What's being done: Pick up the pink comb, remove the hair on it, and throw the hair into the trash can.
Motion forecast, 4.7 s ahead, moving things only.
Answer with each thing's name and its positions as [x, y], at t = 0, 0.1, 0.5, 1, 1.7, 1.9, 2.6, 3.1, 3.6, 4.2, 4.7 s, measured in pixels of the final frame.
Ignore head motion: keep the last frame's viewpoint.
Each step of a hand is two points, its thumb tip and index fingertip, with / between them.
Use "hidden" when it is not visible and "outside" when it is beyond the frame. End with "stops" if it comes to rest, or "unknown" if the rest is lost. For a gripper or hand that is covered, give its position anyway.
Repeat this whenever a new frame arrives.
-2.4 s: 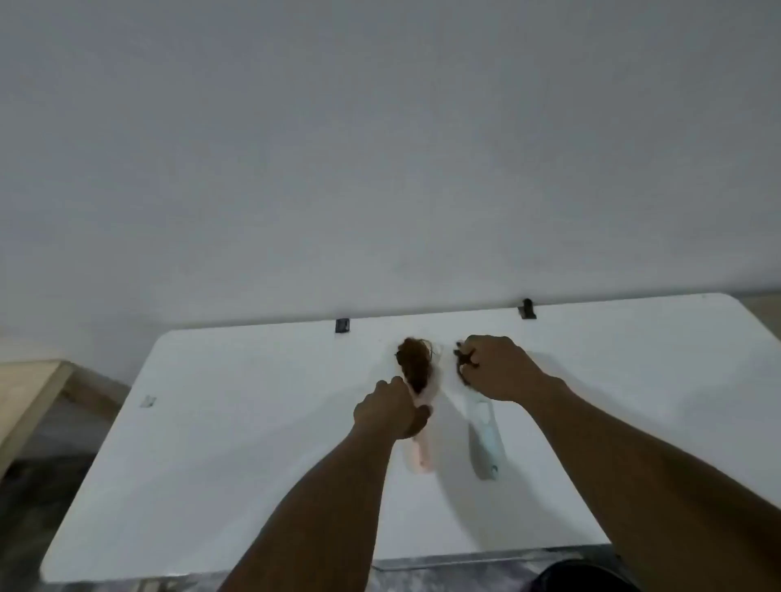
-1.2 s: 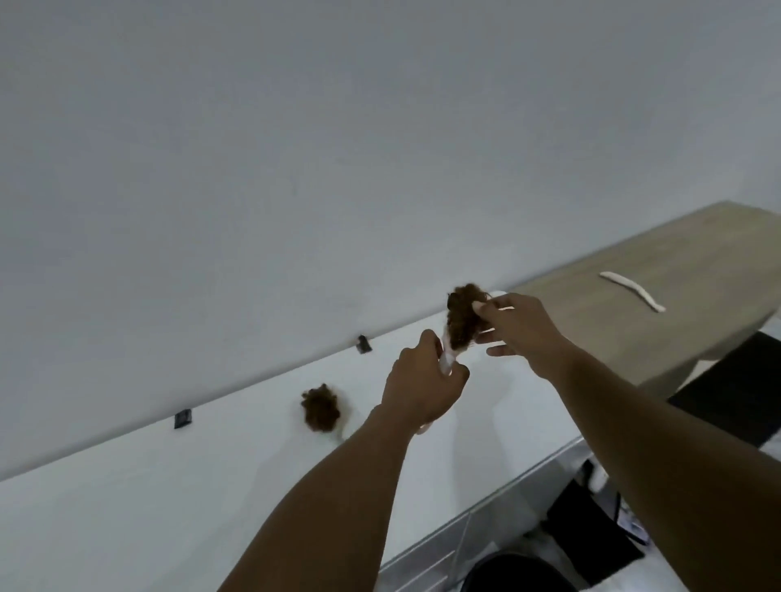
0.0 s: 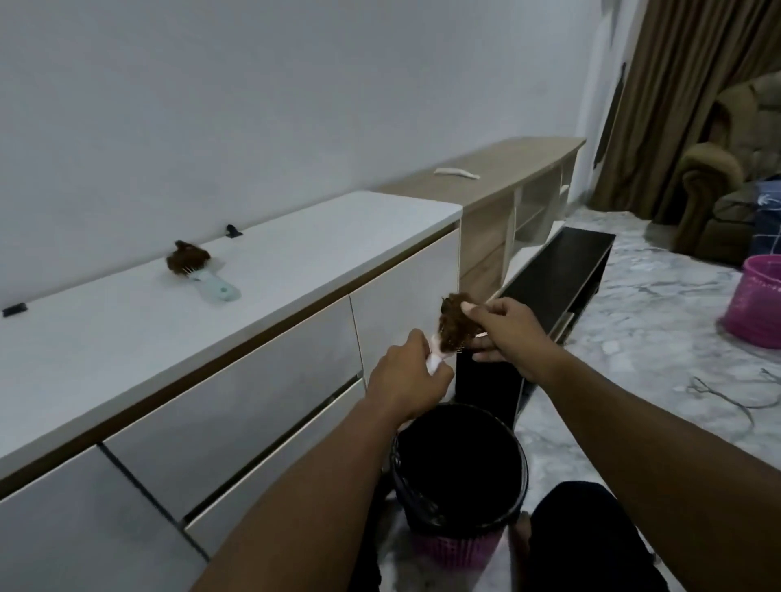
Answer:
pink hairbrush: [434, 359] [435, 369] [441, 425] [440, 438] [433, 438] [438, 440] [442, 438] [437, 436] [440, 437] [443, 441] [439, 435]
brown hair clump: [456, 321] [455, 333] [459, 400] [454, 414] [449, 416] [453, 416] [464, 414] [460, 411] [465, 416] stops
left hand: [449, 359]/[431, 355] [449, 368]/[430, 371] [446, 428]/[435, 436] [447, 440]/[438, 443] [439, 438]/[433, 443] [445, 442]/[438, 444] [449, 440]/[442, 438] [444, 439]/[437, 438] [448, 438]/[440, 438] [449, 443]/[443, 441] [446, 437]/[438, 436]
right hand: [463, 306]/[471, 313] [453, 326]/[470, 327] [466, 405]/[470, 410] [464, 412]/[468, 416] [462, 419]/[467, 423] [445, 427]/[452, 422] [456, 414]/[460, 412] [459, 417]/[467, 397] [463, 417]/[465, 420] [450, 418]/[460, 413] [469, 413]/[466, 417]

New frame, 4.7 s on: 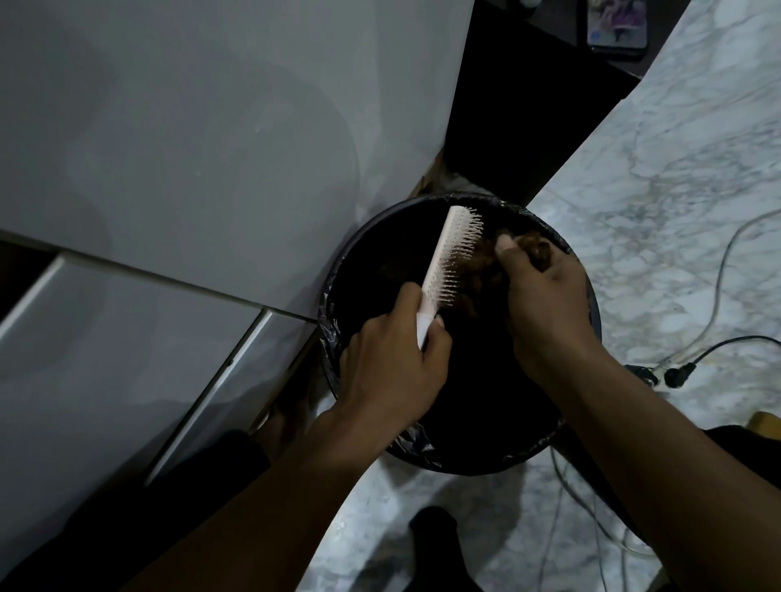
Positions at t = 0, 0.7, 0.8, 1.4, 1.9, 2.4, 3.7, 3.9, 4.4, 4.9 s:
pink hairbrush: [426, 314] [415, 308] [412, 306] [425, 315] [396, 302] [415, 307] [423, 317] [425, 316] [426, 314] [418, 312]
left hand: [443, 316]/[424, 318] [435, 309]/[417, 316] [431, 308]/[412, 314] [440, 316]/[421, 334] [413, 296]/[395, 313] [436, 304]/[415, 312] [437, 315]/[424, 331] [439, 312]/[425, 327] [442, 311]/[429, 326] [435, 305]/[424, 321]
right hand: [500, 241]/[490, 246] [472, 260]/[470, 252] [479, 262]/[470, 254] [445, 274]/[452, 266] [483, 274]/[475, 262] [485, 275]/[487, 251] [443, 277]/[454, 285] [463, 268]/[462, 288] [455, 260]/[461, 307] [455, 248]/[463, 277]

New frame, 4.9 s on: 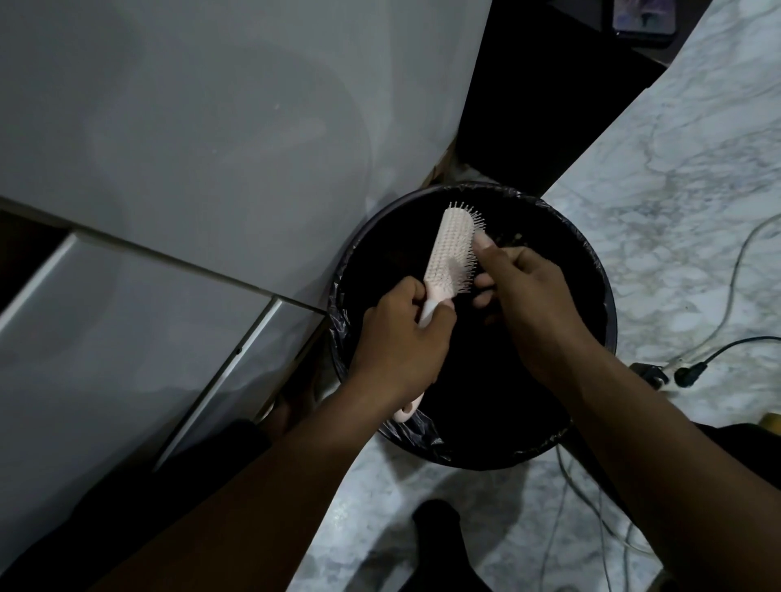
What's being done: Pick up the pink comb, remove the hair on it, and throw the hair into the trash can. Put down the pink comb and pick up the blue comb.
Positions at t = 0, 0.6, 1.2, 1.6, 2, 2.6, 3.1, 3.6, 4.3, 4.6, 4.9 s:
pink hairbrush: [431, 304] [430, 306] [434, 304] [434, 311] [442, 312] [434, 304] [395, 301] [427, 216] hidden hidden hidden
left hand: [448, 297]/[437, 313] [444, 302]/[427, 318] [446, 301]/[432, 318] [448, 306]/[434, 323] [461, 308]/[439, 321] [450, 300]/[429, 315] [410, 303]/[398, 318] [489, 215]/[421, 300] unknown
right hand: [471, 238]/[478, 269] [524, 233]/[508, 260] [489, 249]/[476, 284] [455, 264]/[466, 251] [485, 248]/[485, 266] [473, 256]/[467, 300] [468, 309]/[489, 265] [567, 217]/[577, 150] unknown

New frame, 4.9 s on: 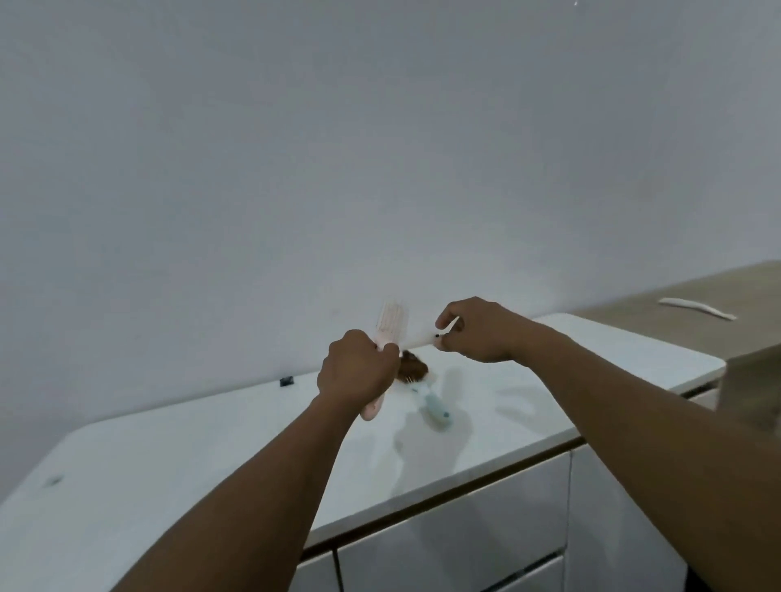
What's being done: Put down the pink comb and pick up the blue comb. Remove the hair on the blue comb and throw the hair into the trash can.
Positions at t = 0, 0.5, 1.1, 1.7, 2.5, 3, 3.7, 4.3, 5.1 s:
pink hairbrush: [383, 354] [331, 397] [335, 413] [331, 413] [331, 413] hidden hidden hidden hidden
light blue hairbrush: [425, 392] [425, 392] [425, 392] [427, 388] [551, 380] outside outside outside outside
brown hair clump: [411, 366] [411, 366] [411, 366] [411, 366] [553, 334] [737, 583] outside outside outside
left hand: [385, 348]/[375, 364] [333, 388]/[319, 398] [342, 377]/[326, 388] [436, 387]/[411, 387] [560, 392]/[534, 387] outside outside outside outside
right hand: [431, 342]/[436, 328] [358, 380]/[361, 370] [366, 378]/[368, 371] [417, 360]/[416, 352] [568, 353]/[562, 332] outside/[749, 587] outside outside outside

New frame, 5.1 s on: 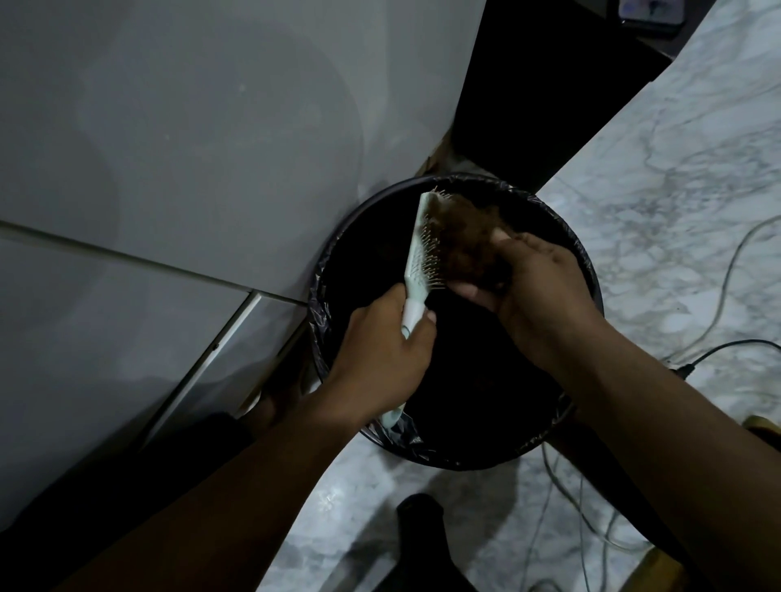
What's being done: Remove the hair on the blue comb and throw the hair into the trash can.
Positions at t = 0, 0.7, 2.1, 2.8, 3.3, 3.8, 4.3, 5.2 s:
left hand: [431, 308]/[421, 322] [429, 313]/[412, 329] [426, 317]/[409, 328] [421, 310]/[405, 325] [421, 313]/[404, 329] [425, 315]/[411, 324] [415, 304]/[398, 314] [424, 313]/[411, 309]
right hand: [491, 235]/[468, 237] [505, 249]/[494, 235] [448, 253]/[469, 206] [456, 253]/[465, 223] [473, 246]/[470, 255] [455, 251]/[461, 281] [449, 274]/[435, 274] [459, 232]/[423, 271]

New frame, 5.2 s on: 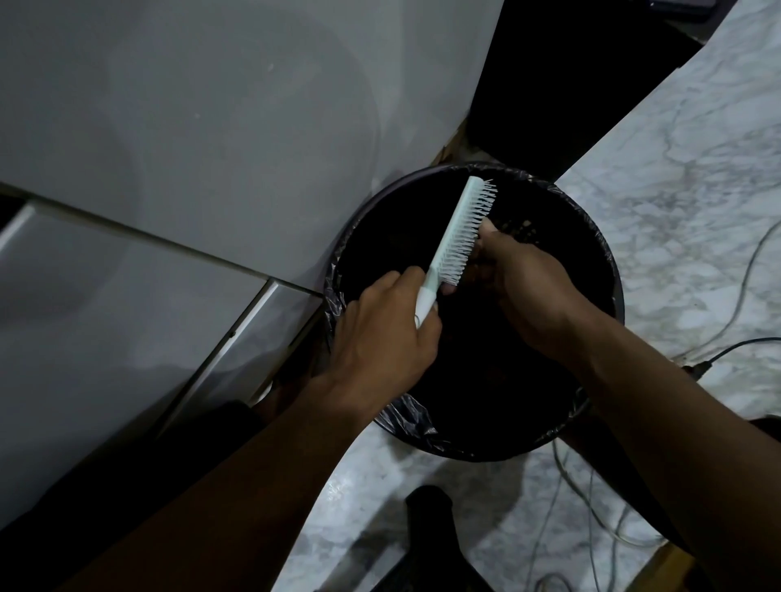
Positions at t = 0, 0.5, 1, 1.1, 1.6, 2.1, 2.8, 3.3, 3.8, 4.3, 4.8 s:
light blue hairbrush: [427, 294] [410, 290] [422, 297] [426, 300] [440, 300] [447, 300] [443, 303] [441, 300] [439, 300] [424, 300] [435, 304]
left hand: [442, 303]/[428, 299] [423, 301]/[407, 301] [437, 303]/[420, 309] [441, 305]/[424, 315] [458, 308]/[448, 316] [467, 310]/[458, 315] [464, 312]/[465, 304] [461, 310]/[458, 317] [459, 313]/[457, 316] [442, 304]/[438, 310] [450, 310]/[443, 316]
right hand: [478, 221]/[440, 261] [494, 227]/[501, 269] [469, 233]/[473, 247] [464, 236]/[471, 236] [503, 221]/[499, 236] [488, 214]/[492, 244] [448, 222]/[491, 242] [511, 211]/[490, 247] [492, 224]/[479, 264] [505, 213]/[484, 254] [481, 227]/[479, 275]

